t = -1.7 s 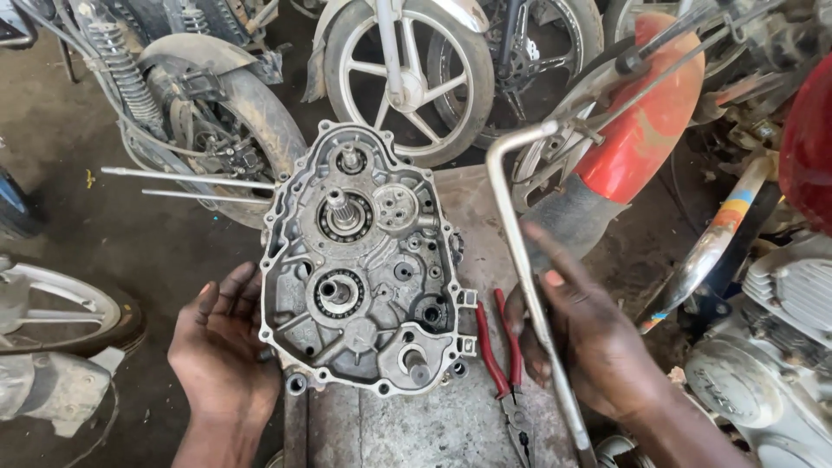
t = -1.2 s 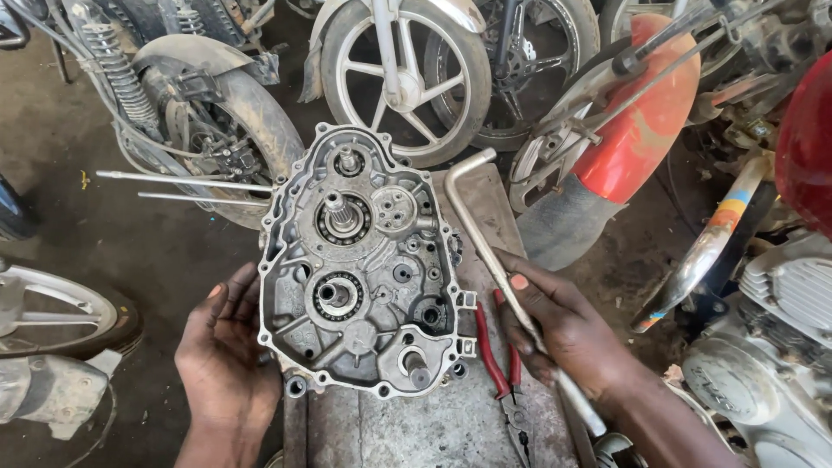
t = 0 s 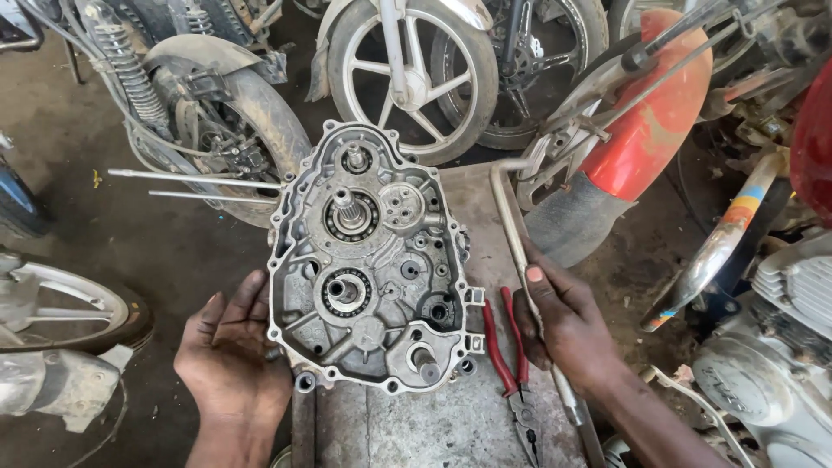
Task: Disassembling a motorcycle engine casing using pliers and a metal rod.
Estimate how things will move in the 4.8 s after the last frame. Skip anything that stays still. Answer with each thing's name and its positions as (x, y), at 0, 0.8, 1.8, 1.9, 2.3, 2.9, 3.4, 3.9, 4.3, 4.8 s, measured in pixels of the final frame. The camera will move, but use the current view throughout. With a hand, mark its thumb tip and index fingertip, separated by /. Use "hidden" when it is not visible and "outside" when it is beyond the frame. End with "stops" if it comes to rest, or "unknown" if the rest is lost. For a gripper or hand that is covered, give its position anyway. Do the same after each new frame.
L-shaped metal socket wrench: (528, 279) (522, 279) (548, 269) (554, 271) (520, 303) (516, 315) (511, 322) (506, 312) (518, 327) (535, 276)
left hand: (214, 298)/(260, 276) (216, 300)/(258, 279) (270, 277)/(270, 253) (286, 277)/(279, 253) (336, 271)/(276, 247) (343, 268)/(249, 262) (340, 271)/(242, 266) (337, 268)/(303, 255) (341, 268)/(240, 264) (347, 267)/(266, 256)
right hand: (530, 274)/(521, 231) (516, 288)/(502, 246) (523, 283)/(531, 302) (529, 268)/(534, 301) (487, 270)/(487, 273) (461, 281)/(489, 277) (468, 263)/(493, 272) (460, 277)/(492, 271) (487, 254)/(492, 265) (527, 262)/(511, 215)

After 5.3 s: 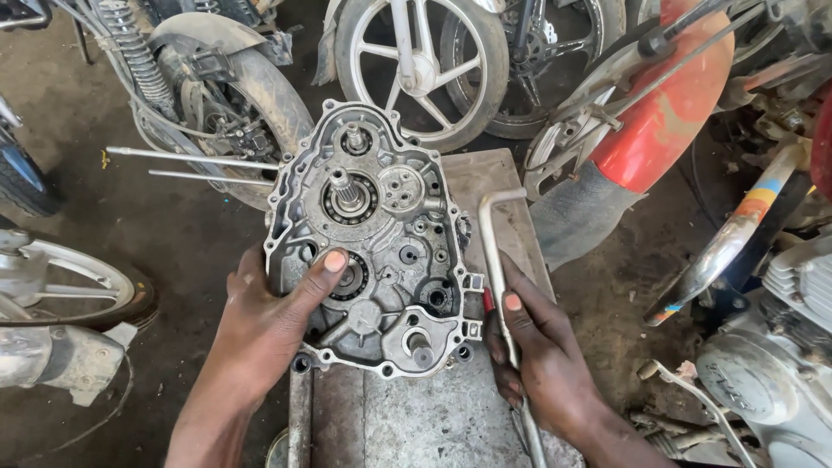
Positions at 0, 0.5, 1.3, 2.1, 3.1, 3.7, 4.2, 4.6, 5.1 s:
motorcycle engine crankcase: (369, 247) (368, 250) (370, 248) (371, 234) (359, 231) (357, 237) stops
L-shaped metal socket wrench: (504, 319) (516, 347) (502, 319) (530, 286) (542, 290) (546, 302) (533, 321) (530, 318) (544, 282)
left hand: (334, 253)/(242, 249) (340, 258)/(275, 239) (331, 253)/(274, 242) (351, 247)/(280, 248) (244, 240)/(244, 258) (271, 251)/(281, 301) (244, 261)/(242, 254) (258, 264)/(202, 261) (265, 255)/(253, 251)
right hand: (502, 299)/(491, 247) (519, 314)/(506, 277) (492, 302)/(478, 254) (492, 273)/(522, 213) (542, 246)/(535, 221) (537, 259)/(509, 236) (510, 287)/(501, 250) (508, 292)/(507, 241) (523, 294)/(519, 219)

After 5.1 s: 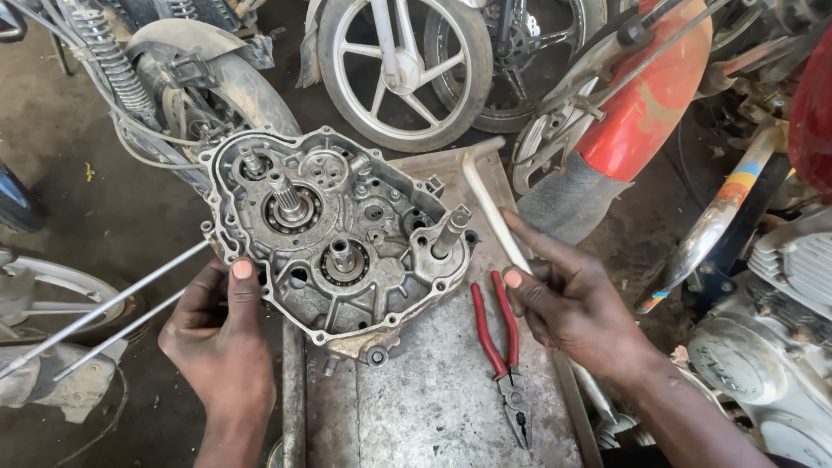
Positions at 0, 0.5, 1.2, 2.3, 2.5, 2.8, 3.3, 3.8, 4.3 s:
L-shaped metal socket wrench: (526, 273) (535, 286) (533, 297) (534, 274) (520, 303) (524, 299) (524, 283) (497, 301) (523, 263)
left hand: (246, 261)/(235, 258) (254, 277)/(223, 264) (251, 280)/(221, 258) (241, 279)/(216, 262) (238, 281)/(214, 263) (237, 281)/(215, 265) (227, 276)/(211, 260) (218, 281)/(210, 262) (243, 290)/(226, 272)
right hand: (506, 287)/(500, 212) (512, 265)/(523, 212) (507, 281)/(514, 224) (510, 288)/(515, 215) (491, 311)/(496, 238) (497, 304)/(500, 240) (497, 282)/(497, 220) (466, 264)/(481, 226) (499, 220)/(507, 191)

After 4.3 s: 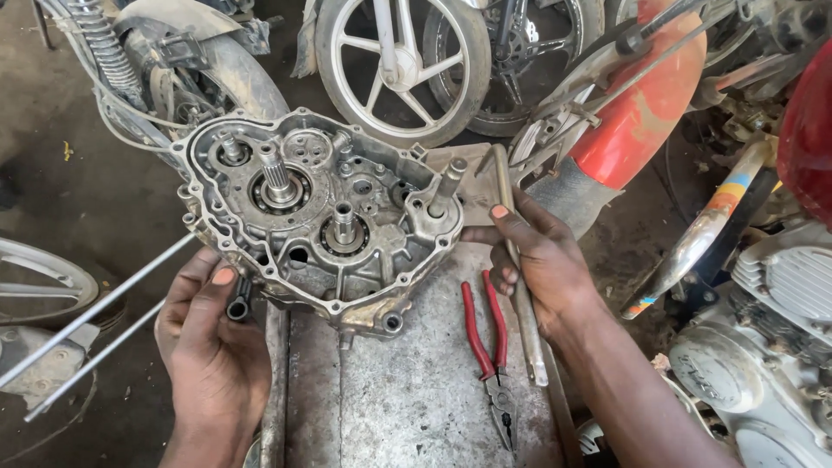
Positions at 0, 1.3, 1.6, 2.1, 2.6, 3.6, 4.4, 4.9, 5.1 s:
L-shaped metal socket wrench: (516, 263) (512, 286) (510, 301) (517, 258) (525, 281) (511, 289) (498, 305) (515, 312) (517, 296)
left hand: (227, 275)/(210, 257) (281, 261)/(231, 216) (323, 315)/(210, 238) (322, 317)/(209, 232) (328, 315)/(213, 222) (347, 312)/(386, 343) (348, 302)/(378, 344) (352, 302)/(385, 347) (353, 301)/(386, 348)
right hand: (494, 218)/(503, 190) (488, 275)/(482, 215) (487, 273)/(492, 217) (496, 263)/(508, 197) (517, 236)/(517, 210) (496, 256)/(495, 208) (476, 285)/(470, 235) (495, 274)/(501, 234) (492, 273)/(499, 216)

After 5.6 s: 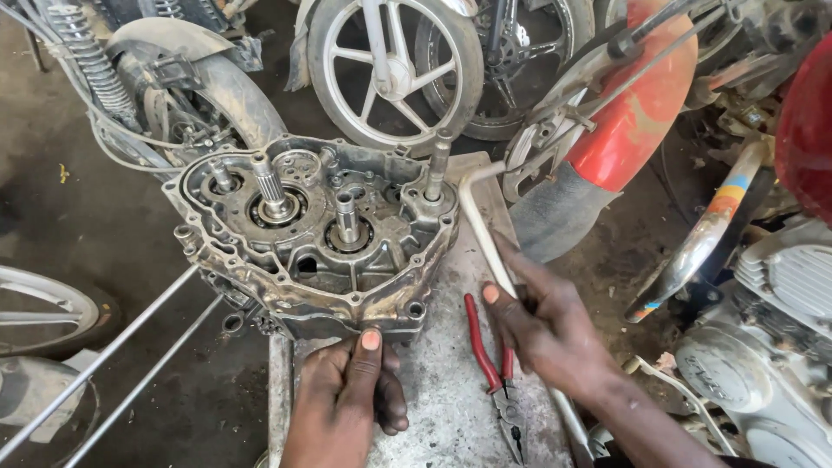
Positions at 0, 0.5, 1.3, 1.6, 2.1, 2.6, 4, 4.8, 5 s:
motorcycle engine crankcase: (320, 237) (322, 242) (328, 251) (325, 265) (313, 263) (337, 264) (326, 270) stops
L-shaped metal socket wrench: (514, 306) (514, 312) (498, 342) (492, 341) (502, 292) (514, 290) (492, 282) (505, 289) (508, 326)
left hand: (372, 327)/(405, 374) (390, 331)/(421, 377) (165, 318)/(121, 305) (214, 373)/(213, 373) (287, 425)/(306, 424) (345, 380)/(385, 426) (149, 296)/(186, 269) (169, 300)/(192, 252) (158, 265)/(203, 239)
right hand: (488, 299)/(492, 234) (486, 292)/(493, 227) (463, 288)/(484, 253) (464, 288)/(487, 239) (471, 249)/(478, 207) (474, 251)/(503, 199) (453, 261)/(484, 201) (487, 239)/(487, 202) (471, 289)/(489, 238)

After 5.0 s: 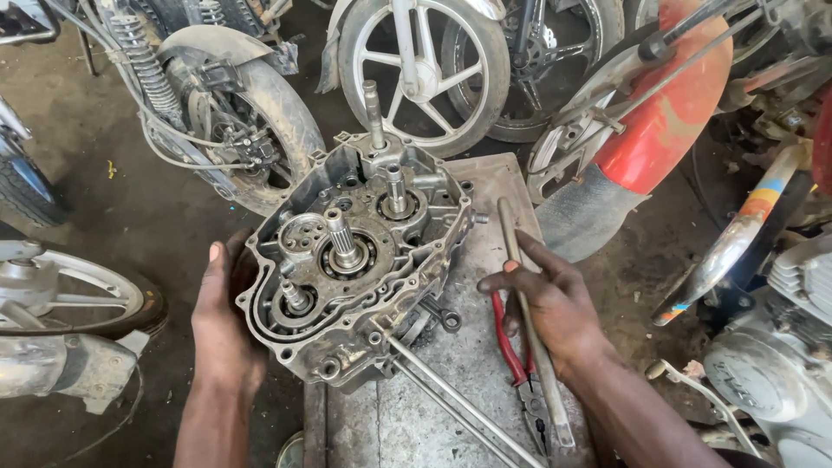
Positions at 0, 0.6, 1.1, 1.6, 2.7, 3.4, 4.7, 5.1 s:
motorcycle engine crankcase: (358, 257) (361, 262) (374, 266) (360, 264) (357, 267) (359, 264) (360, 261) (344, 262)
L-shaped metal socket wrench: (530, 319) (510, 336) (519, 343) (508, 332) (507, 327) (509, 328) (517, 291) (516, 303)
left hand: (214, 248)/(249, 227) (264, 250)/(264, 231) (229, 247)/(248, 228) (231, 247)/(241, 241) (214, 254)/(253, 240) (222, 256)/(255, 237) (252, 271)/(251, 258) (232, 247)/(257, 245)
right hand: (496, 281)/(514, 234) (480, 286)/(486, 240) (492, 286)/(493, 243) (488, 283)/(499, 244) (479, 287)/(479, 241) (480, 285)/(482, 254) (502, 244)/(485, 215) (495, 263)/(480, 238)

